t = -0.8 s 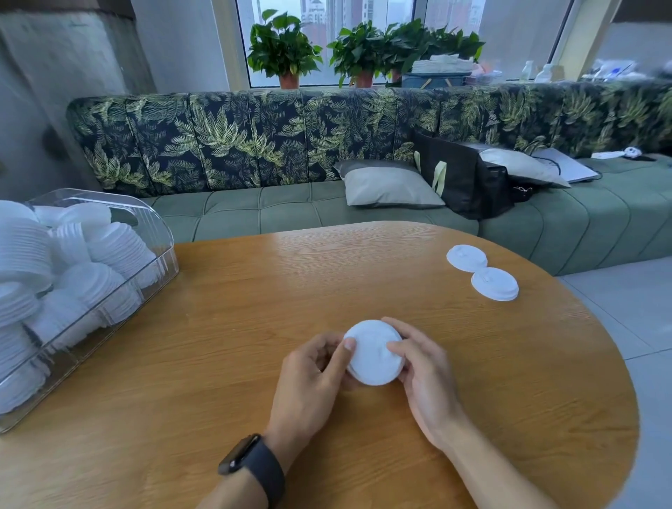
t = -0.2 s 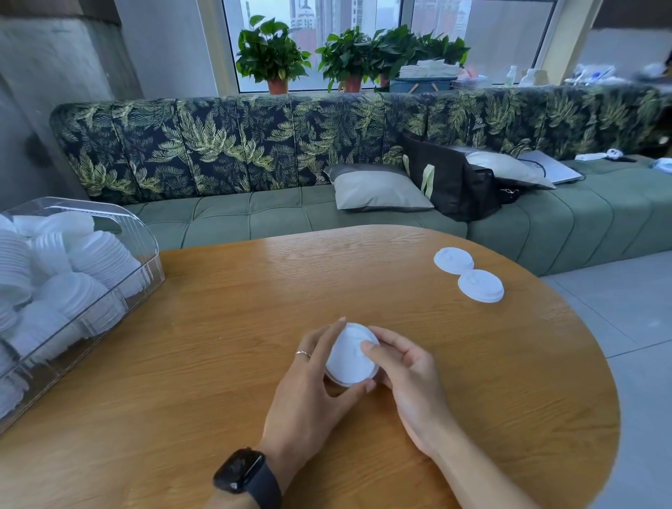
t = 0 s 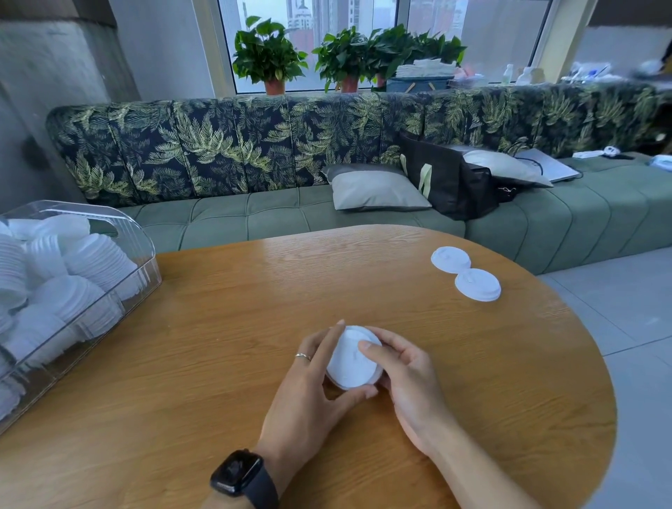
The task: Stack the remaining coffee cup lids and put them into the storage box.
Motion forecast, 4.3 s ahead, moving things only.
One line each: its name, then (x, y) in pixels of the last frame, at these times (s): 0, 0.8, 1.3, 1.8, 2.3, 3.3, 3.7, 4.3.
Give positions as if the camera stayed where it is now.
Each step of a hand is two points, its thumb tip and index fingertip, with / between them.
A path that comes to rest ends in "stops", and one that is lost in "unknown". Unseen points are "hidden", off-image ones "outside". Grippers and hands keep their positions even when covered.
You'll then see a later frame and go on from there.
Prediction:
stack of white cup lids: (354, 358) (352, 348) (408, 319) (393, 315) (343, 338) (359, 348) stops
white coffee cup lid: (478, 284) (478, 284) (479, 282) (460, 293) (376, 329) (384, 346) hidden hidden
left hand: (376, 393)/(346, 316) (377, 380)/(342, 313) (430, 341)/(395, 295) (415, 339)/(382, 295) (368, 374)/(334, 317) (380, 388)/(342, 316) (377, 388)/(348, 321) (381, 388)/(346, 325)
right hand: (363, 343)/(359, 330) (411, 316)/(409, 309) (459, 283)/(507, 270) (437, 308)/(465, 270) (360, 363)/(383, 320) (390, 339)/(381, 328) (377, 335)/(369, 331) (367, 347)/(365, 326)

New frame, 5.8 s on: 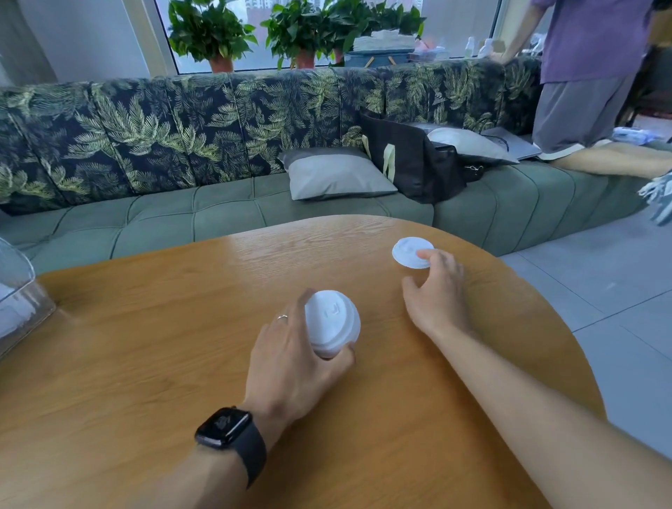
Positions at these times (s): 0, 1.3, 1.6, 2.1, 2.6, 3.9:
stack of white cup lids: (332, 323) (223, 414) (204, 423) (225, 408) (228, 415) outside
white coffee cup lid: (413, 252) (297, 413) (268, 392) (258, 400) hidden hidden
left hand: (353, 344)/(314, 287) (261, 456)/(206, 368) (244, 457)/(189, 380) (263, 445)/(194, 369) (269, 455)/(204, 370) outside
right hand: (414, 277)/(418, 253) (266, 398)/(295, 354) (275, 409)/(264, 380) (269, 397)/(231, 390) (212, 411)/(221, 387) outside

